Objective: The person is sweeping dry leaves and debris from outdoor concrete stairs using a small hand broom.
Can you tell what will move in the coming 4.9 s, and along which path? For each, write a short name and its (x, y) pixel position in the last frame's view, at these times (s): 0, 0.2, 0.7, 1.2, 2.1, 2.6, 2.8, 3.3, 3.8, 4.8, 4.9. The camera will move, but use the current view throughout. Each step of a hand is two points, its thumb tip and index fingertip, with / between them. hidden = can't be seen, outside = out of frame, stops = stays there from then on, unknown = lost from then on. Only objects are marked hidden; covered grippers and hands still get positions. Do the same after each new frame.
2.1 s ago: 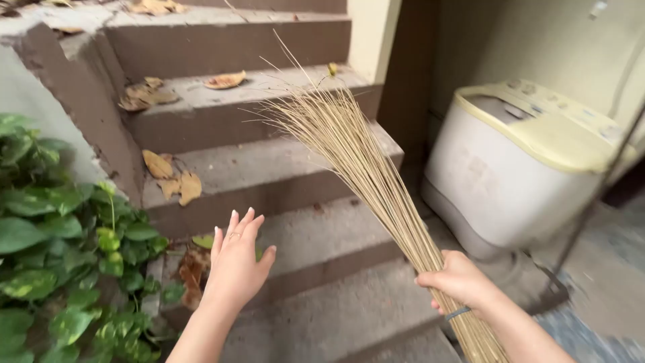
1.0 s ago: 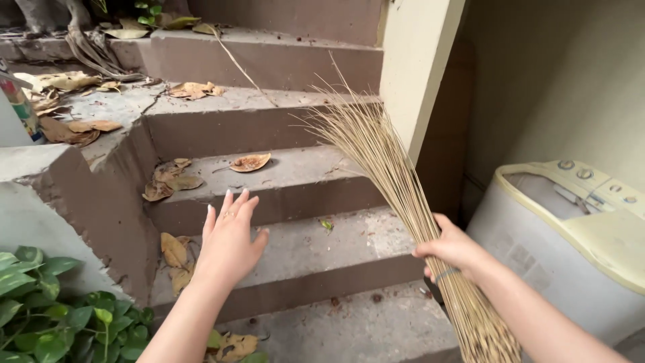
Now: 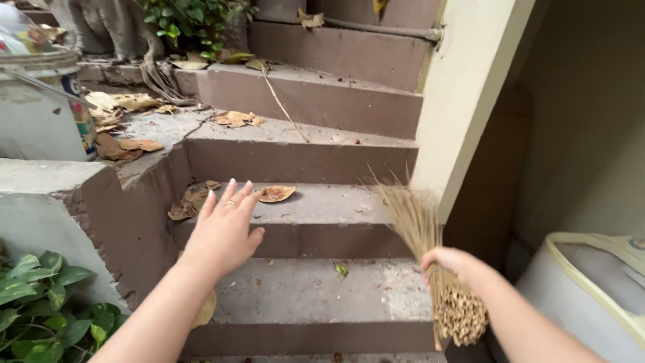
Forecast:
straw hand broom: (428, 247) (410, 259) (453, 241) (404, 259) (412, 255) (346, 267) (359, 242) (320, 268) (316, 258) (294, 240) (285, 242)
curled orange-brown dry leaf: (275, 194) (275, 194) (275, 194) (275, 194) (275, 194) (244, 200) (226, 201) (226, 201) (183, 206) hidden hidden
round brown dry leaf: hidden hidden hidden hidden hidden hidden hidden hidden (153, 254) outside outside
left hand: (258, 233)/(256, 189) (269, 232)/(266, 190) (276, 238)/(273, 196) (274, 251)/(273, 208) (249, 258)/(244, 215) (207, 267)/(200, 220) (191, 267)/(180, 224) (163, 281)/(151, 234) (145, 290)/(129, 242) (112, 294)/(94, 244) (110, 293)/(95, 241)
right hand: (423, 267)/(424, 270) (411, 283)/(415, 287) (454, 270)/(453, 261) (406, 272)/(408, 279) (406, 273)/(407, 278) (367, 296)/(360, 297) (388, 283)/(378, 279) (339, 304)/(333, 298) (352, 301)/(343, 270) (291, 253)/(295, 256) (284, 259)/(289, 261)

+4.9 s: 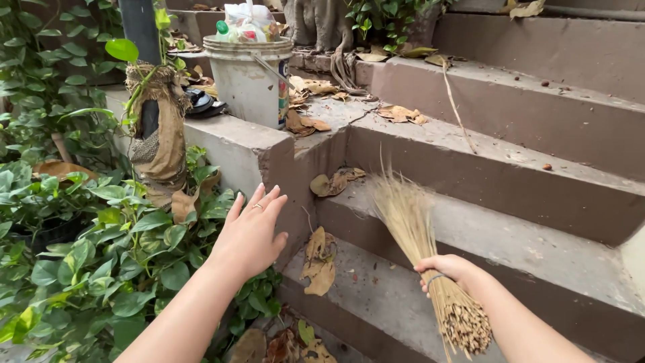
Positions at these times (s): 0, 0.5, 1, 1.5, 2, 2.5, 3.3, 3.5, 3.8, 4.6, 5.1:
straw hand broom: (423, 252) (454, 247) (433, 228) (417, 260) (469, 259) (431, 229) (483, 241) (501, 226) (494, 203) (441, 252) (478, 281)
left hand: (281, 238)/(282, 195) (284, 234)/(283, 193) (275, 242)/(275, 201) (271, 248)/(272, 205) (295, 243)/(295, 200) (279, 232)/(281, 189) (290, 232)/(286, 193) (285, 230)/(282, 191) (277, 229)/(276, 187) (274, 244)/(274, 203) (273, 275)/(273, 232)
right hand: (418, 269)/(421, 273) (475, 291)/(469, 261) (441, 256)/(454, 237) (446, 287)/(426, 250) (525, 306)/(495, 259) (440, 261)/(447, 230) (549, 280)/(524, 251) (558, 274)/(541, 246) (513, 243)/(512, 228) (463, 276)/(448, 257) (528, 330)/(509, 285)

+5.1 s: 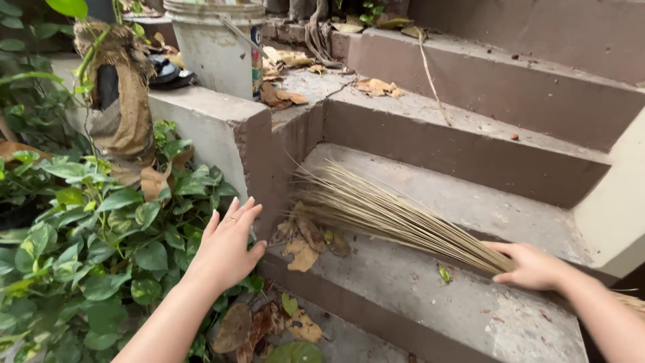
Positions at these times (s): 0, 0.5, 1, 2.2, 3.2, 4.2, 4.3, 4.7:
straw hand broom: (453, 242) (391, 284) (434, 303) (374, 320) (378, 271) (414, 331) (417, 324) (399, 345)
lobed tan dry leaf: (301, 255) (301, 255) (278, 299) hidden hidden hidden hidden hidden
oval yellow-tan dry leaf: hidden (295, 211) (276, 229) (262, 273) stops
left hand: (261, 246)/(258, 204) (237, 281)/(233, 237) (228, 312)/(222, 266) (209, 320)/(205, 276) (220, 300)/(217, 257) (239, 329)/(235, 280) (242, 332)/(239, 281) (266, 359)/(265, 302)
right hand: (497, 282)/(481, 244) (425, 314)/(409, 282) (474, 336)/(445, 294) (394, 359)/(383, 331) (391, 303)/(392, 288) outside/(440, 338) outside/(445, 341) outside

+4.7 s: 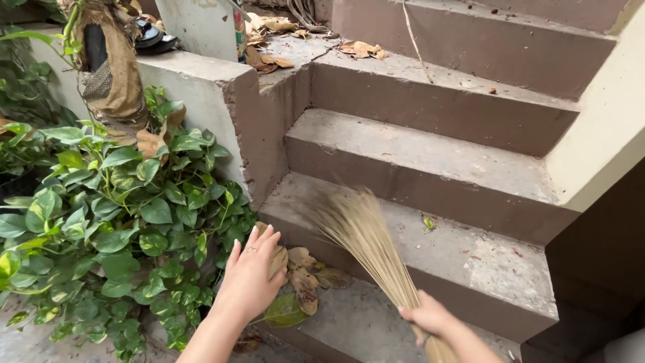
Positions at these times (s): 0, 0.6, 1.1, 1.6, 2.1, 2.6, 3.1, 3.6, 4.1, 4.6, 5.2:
straw hand broom: (391, 277) (452, 308) (398, 288) (397, 289) (457, 318) (401, 281) outside (521, 342) outside outside outside
small green leaf scrap: (428, 223) (428, 223) (428, 223) (428, 223) (428, 223) (428, 223) (599, 274) hidden hidden hidden hidden
left hand: (280, 274)/(276, 231) (310, 283)/(306, 240) (317, 263)/(316, 224) (292, 252)/(296, 215) (298, 246)/(303, 209) (327, 247)/(334, 213) (365, 257)/(373, 222) (391, 267)/(398, 232) (381, 272)/(389, 237) (389, 282)/(397, 246) (373, 316)/(383, 282)
right hand: (400, 311)/(405, 302) (459, 359)/(464, 356) (403, 348)/(407, 324) (384, 301)/(387, 306) (434, 342)/(438, 350) (398, 353)/(393, 322) outside outside outside outside outside

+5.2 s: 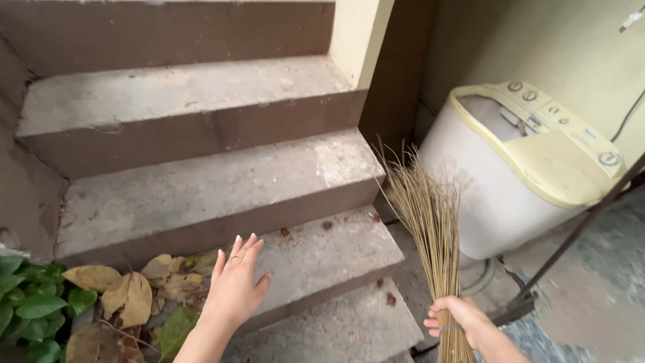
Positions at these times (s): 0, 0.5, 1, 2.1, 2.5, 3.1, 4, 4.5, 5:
straw hand broom: (441, 267) (383, 307) (353, 318) (378, 291) (348, 268) (291, 206) (246, 268) (258, 271) (247, 213)
large green leaf: (177, 331) (177, 331) (177, 331) (177, 331) (177, 331) (177, 331) (177, 331) outside outside
left hand: (266, 276)/(258, 240) (253, 327)/(246, 287) (264, 317)/(255, 280) (267, 330)/(248, 295) outside/(195, 335) outside outside outside outside
right hand: (436, 305)/(434, 307) (394, 357)/(397, 357) outside/(393, 350) (442, 319)/(420, 287) (393, 280)/(377, 259) (331, 209)/(319, 193) (289, 252)/(273, 249) (296, 243)/(262, 250) (283, 214)/(265, 202)

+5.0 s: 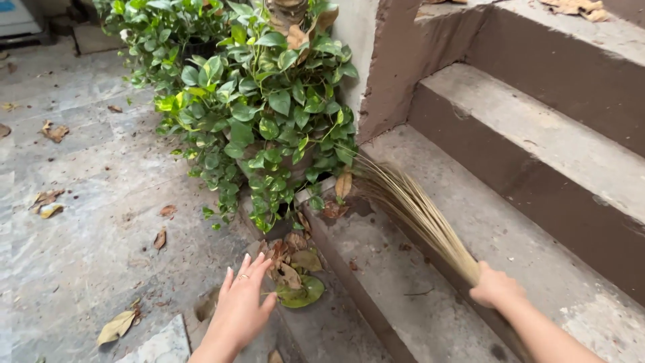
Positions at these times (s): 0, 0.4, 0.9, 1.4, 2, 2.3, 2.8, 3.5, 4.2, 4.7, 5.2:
straw hand broom: (453, 252) (393, 266) (415, 262) (407, 247) (427, 240) (459, 227) (415, 226) (401, 257) (420, 199) (408, 219) (387, 260)
oval yellow-tan dry leaf: (344, 186) (333, 185) (316, 181) (316, 181) (316, 181) (316, 181) (316, 181) (316, 181) (316, 181) (316, 181) hidden
left hand: (272, 297)/(268, 258) (265, 278)/(263, 240) (266, 279)/(264, 243) (249, 284)/(247, 248) (252, 282)/(251, 246) (256, 276)/(254, 243) (259, 270)/(257, 235) (261, 269)/(257, 235) (266, 270)/(264, 233) (266, 274)/(264, 238) (270, 282)/(267, 245)
right hand: (478, 292)/(478, 265) (429, 295)/(420, 279) (453, 292)/(429, 262) (424, 278)/(422, 269) (466, 271)/(447, 238) (505, 275)/(495, 239) (434, 257)/(438, 239) (438, 280)/(411, 256) (465, 264)/(469, 232) (439, 286)/(442, 273) (414, 296)/(409, 284)

